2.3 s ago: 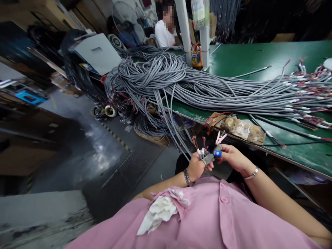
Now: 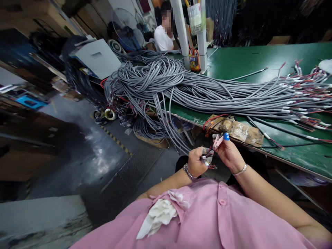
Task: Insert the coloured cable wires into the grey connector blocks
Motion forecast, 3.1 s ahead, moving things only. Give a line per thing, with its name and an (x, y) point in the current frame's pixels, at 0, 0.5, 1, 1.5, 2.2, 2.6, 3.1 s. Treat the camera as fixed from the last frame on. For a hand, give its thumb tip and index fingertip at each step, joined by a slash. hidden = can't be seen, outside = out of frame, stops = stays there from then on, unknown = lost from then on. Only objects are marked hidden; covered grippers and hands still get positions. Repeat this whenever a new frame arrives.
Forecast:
bunch of grey cables with coloured wire ends: (181, 145) (178, 147) (177, 150) (178, 152) (183, 157) (180, 152) (181, 157)
left hand: (211, 156)/(210, 154) (206, 154)/(204, 158) (205, 154)/(205, 160) (209, 159)/(209, 158) (220, 175)/(217, 170) (217, 169)/(216, 168) (212, 162)/(211, 165)
right hand: (226, 134)/(218, 138) (228, 143)/(221, 146) (227, 149)/(223, 150) (225, 153)/(222, 151) (219, 163)/(218, 160) (221, 164)/(220, 159) (213, 158)/(214, 158)

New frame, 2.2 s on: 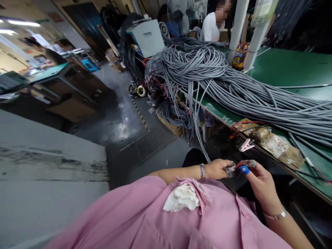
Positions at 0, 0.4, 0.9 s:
left hand: (238, 180)/(236, 174) (242, 173)/(238, 171) (236, 164)/(231, 167)
right hand: (242, 169)/(240, 165) (243, 171)/(242, 165) (237, 162)/(237, 162)

